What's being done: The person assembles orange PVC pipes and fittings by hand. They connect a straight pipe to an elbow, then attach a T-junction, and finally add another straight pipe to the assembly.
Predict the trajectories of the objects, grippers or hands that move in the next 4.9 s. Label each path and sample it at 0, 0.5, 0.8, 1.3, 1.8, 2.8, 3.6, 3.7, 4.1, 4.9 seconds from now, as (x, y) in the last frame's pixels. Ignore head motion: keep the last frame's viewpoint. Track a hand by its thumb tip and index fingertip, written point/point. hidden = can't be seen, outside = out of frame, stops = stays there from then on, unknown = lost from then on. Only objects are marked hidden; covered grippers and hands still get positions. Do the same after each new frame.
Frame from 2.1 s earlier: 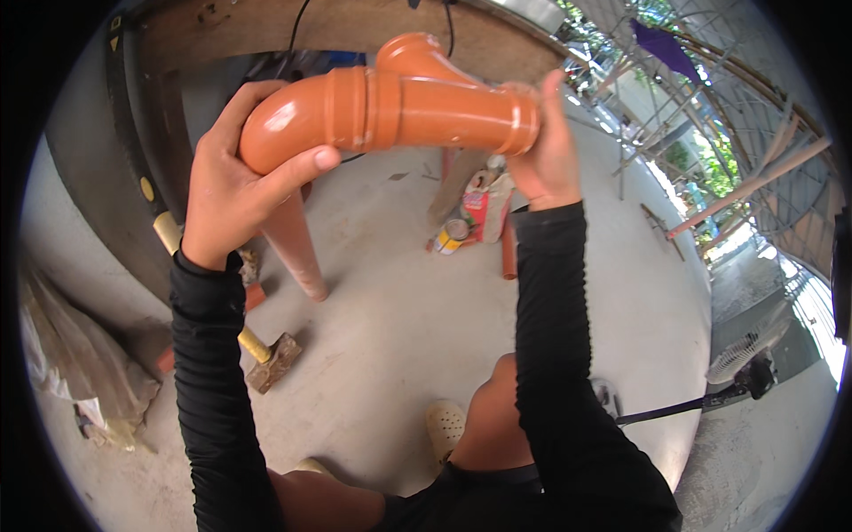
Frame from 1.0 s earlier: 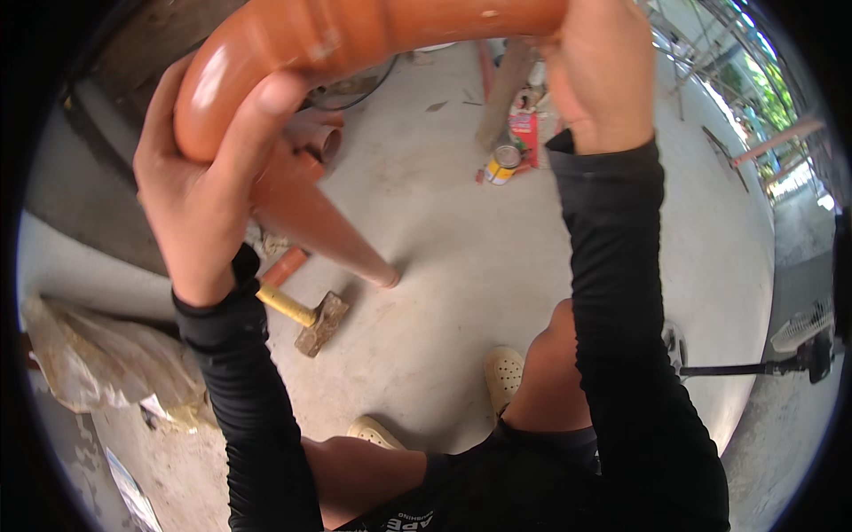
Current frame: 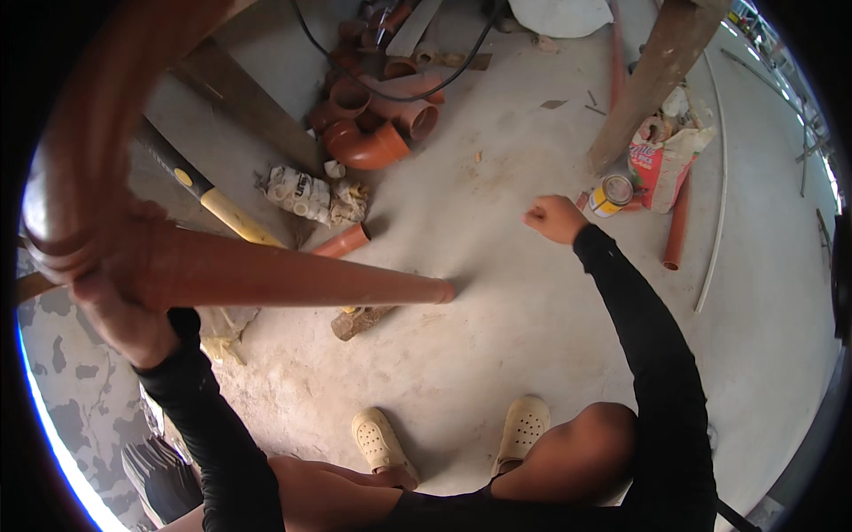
orange PVC pipe assembly with elbow and T-junction: (67, 233) (72, 281) (116, 228) (282, 194) (160, 246) (311, 475) (317, 522) (316, 525) (320, 529) (325, 531)
short straight orange PVC pipe: (333, 247) (299, 264) (371, 251) (617, 406) outside hidden hidden hidden hidden hidden
left hand: (74, 293)/(101, 195) (97, 320)/(93, 290) (107, 282)/(111, 229) (261, 303)/(228, 155) (156, 349)/(146, 214) (292, 506)/(282, 388) (297, 526)/(291, 489) (296, 530)/(297, 490) outside/(303, 504) outside/(307, 496)
right hand: (523, 218)/(534, 218) (336, 247)/(336, 237) (443, 274)/(440, 241) (633, 421)/(658, 402) (636, 420)/(653, 411) (727, 323)/(783, 294) unknown

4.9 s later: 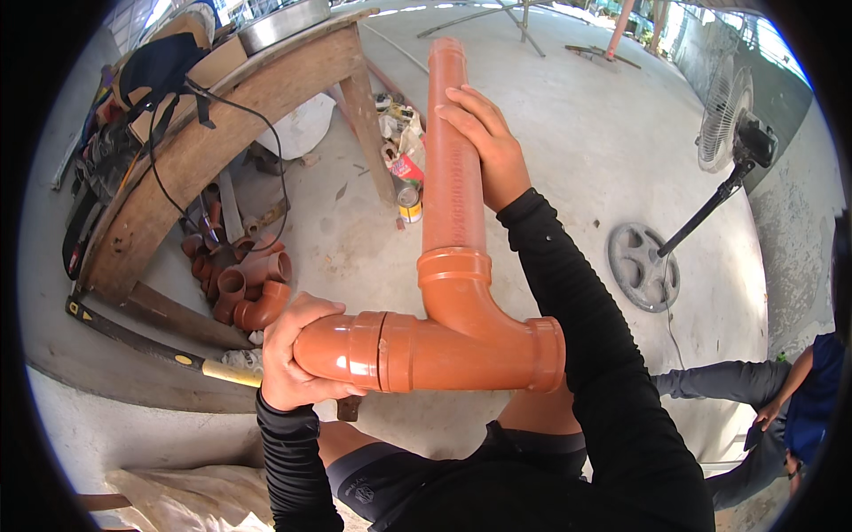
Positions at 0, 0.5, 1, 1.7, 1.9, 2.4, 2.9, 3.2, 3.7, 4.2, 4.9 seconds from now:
orange PVC pipe assembly with elbow and T-junction: (365, 351) (358, 348) (351, 344) (330, 342) (306, 307) (284, 308) (296, 277) (329, 258) (334, 276) (339, 277) (337, 259)
short straight orange PVC pipe: (453, 162) (446, 159) (440, 160) (446, 167) (443, 290) (476, 328) (334, 236) stops
left hand: (370, 396)/(334, 311) (366, 396)/(326, 310) (360, 392)/(320, 305) (345, 388)/(295, 310) (321, 353)/(273, 293) (296, 351)/(248, 301) (310, 313)/(260, 277) (342, 294)/(293, 257) (345, 316)/(296, 264) (348, 314)/(299, 264) (354, 300)/(304, 258)
right hand: (449, 148)/(439, 112) (444, 147)/(432, 110) (441, 146)/(428, 113) (434, 188)/(447, 158) (427, 271)/(442, 267) (472, 312)/(486, 321) (417, 200)/(424, 206) (460, 109)/(436, 142) (392, 116)/(357, 171) (384, 163)/(388, 163) (394, 246)/(355, 174)

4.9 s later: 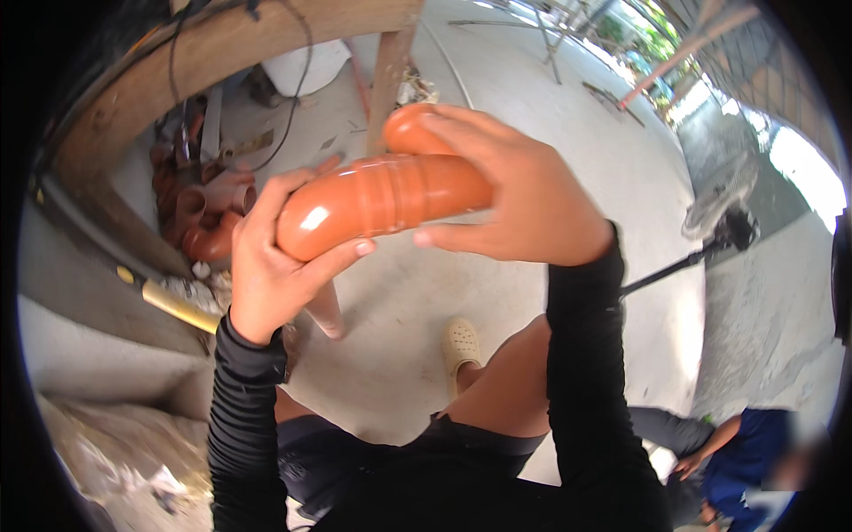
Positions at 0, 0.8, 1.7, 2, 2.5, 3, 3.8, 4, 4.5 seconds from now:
orange PVC pipe assembly with elbow and T-junction: (370, 197) (380, 218) (355, 223) (348, 224) (355, 199) (371, 184) (326, 228) (333, 218) (353, 191)
left hand: (370, 249)/(327, 184) (350, 281)/(301, 206) (346, 284)/(294, 200) (339, 281)/(291, 207) (349, 251)/(307, 185) (349, 226)/(327, 179) (322, 275)/(278, 233) (334, 268)/(288, 227) (338, 237)/(311, 191)
right hand: (438, 204)/(432, 115) (426, 155)/(399, 181) (388, 302)/(365, 274) (393, 241)/(383, 221) (493, 212)/(487, 122) (446, 169)/(421, 114) (391, 167)/(362, 113) (394, 162)/(362, 107) (417, 163)/(381, 103)

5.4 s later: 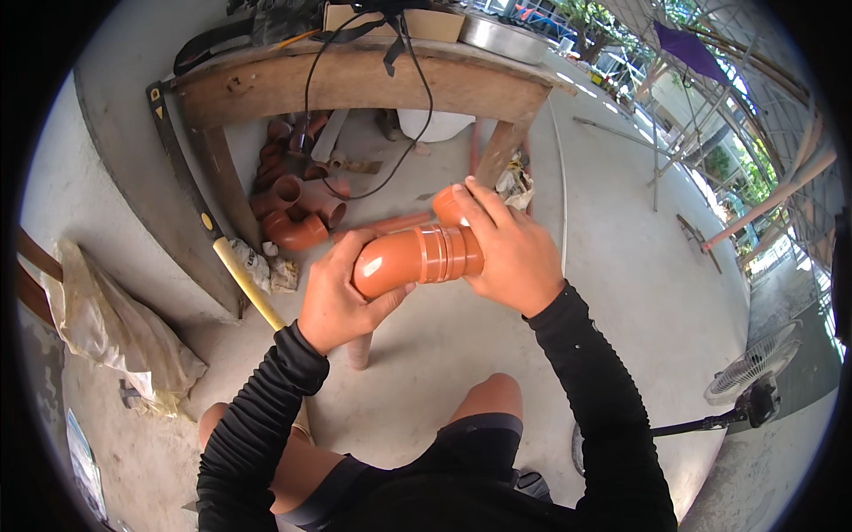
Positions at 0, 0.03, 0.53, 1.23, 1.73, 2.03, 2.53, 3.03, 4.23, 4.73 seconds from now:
orange PVC pipe assembly with elbow and T-junction: (426, 254) (426, 257) (439, 247) (505, 241) (489, 258) (479, 263) (472, 267) (468, 282) (392, 312) (375, 303)
left hand: (406, 286)/(384, 238) (409, 292)/(384, 241) (414, 303)/(377, 226) (426, 314)/(407, 274) (419, 334)/(404, 296) (405, 323)/(389, 286) (407, 330)/(392, 291) (408, 342)/(390, 309) (363, 314)/(365, 269) (354, 303)/(353, 262)
right hand: (467, 256)/(460, 189) (468, 260)/(460, 191) (493, 266)/(467, 197) (534, 284)/(548, 230) (521, 293)/(520, 246) (502, 299)/(515, 255) (495, 299)/(512, 256) (497, 316)/(505, 264) (512, 222)/(469, 248) (491, 292)/(454, 295)

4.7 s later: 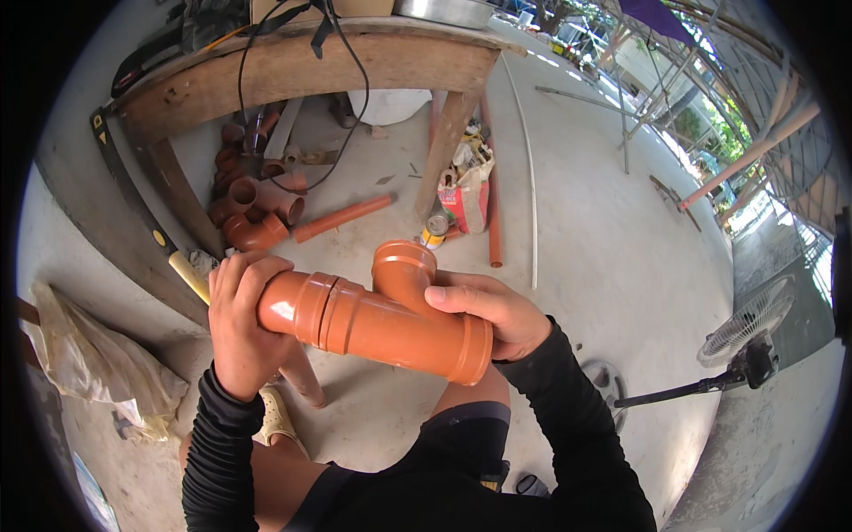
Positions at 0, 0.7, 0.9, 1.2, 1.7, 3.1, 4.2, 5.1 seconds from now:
orange PVC pipe assembly with elbow and T-junction: (311, 307) (328, 295) (335, 295) (353, 254) (404, 263) (375, 314) (368, 249) (408, 321)
left hand: (295, 309)/(283, 266) (306, 311)/(285, 261) (307, 316)/(285, 255) (223, 272)/(232, 244) (337, 287)/(292, 212) (264, 201)/(292, 190) (302, 275)/(288, 198) (315, 294)/(307, 263)
right hand: (433, 283)/(400, 288) (466, 321)/(458, 255) (440, 326)/(452, 267) (448, 305)/(465, 266) (495, 305)/(495, 266) (493, 350)/(495, 299) (379, 311)/(389, 274) (376, 316)/(387, 332)

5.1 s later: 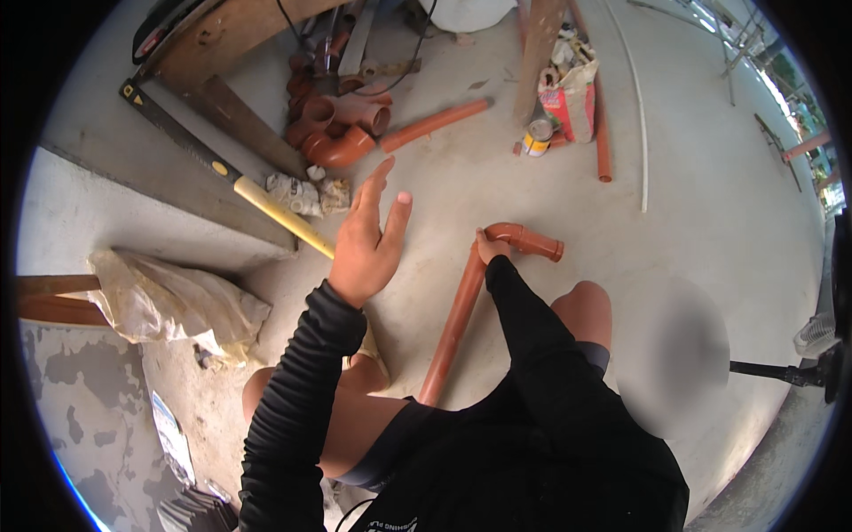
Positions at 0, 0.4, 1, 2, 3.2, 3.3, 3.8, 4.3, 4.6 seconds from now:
orange PVC pipe assembly with elbow and T-junction: (509, 234) (517, 238) (495, 240) (384, 146) (518, 106) (511, 107) (483, 105) (472, 114) (466, 139)
left hand: (395, 199)/(385, 165) (402, 233)/(401, 191) (443, 219)/(435, 215) (377, 121)/(375, 109) (474, 170)/(465, 145) (475, 172)/(471, 145) (466, 138)/(459, 126) (470, 137)/(466, 123) (460, 139)/(458, 125)
right hand: (474, 228)/(486, 245) (464, 204)/(426, 191) (436, 290)/(458, 287) (464, 256)/(477, 231) (522, 302)/(540, 285) (524, 301)/(541, 283) (517, 290)/(536, 277) (523, 281)/(544, 266) (511, 290)/(531, 271)

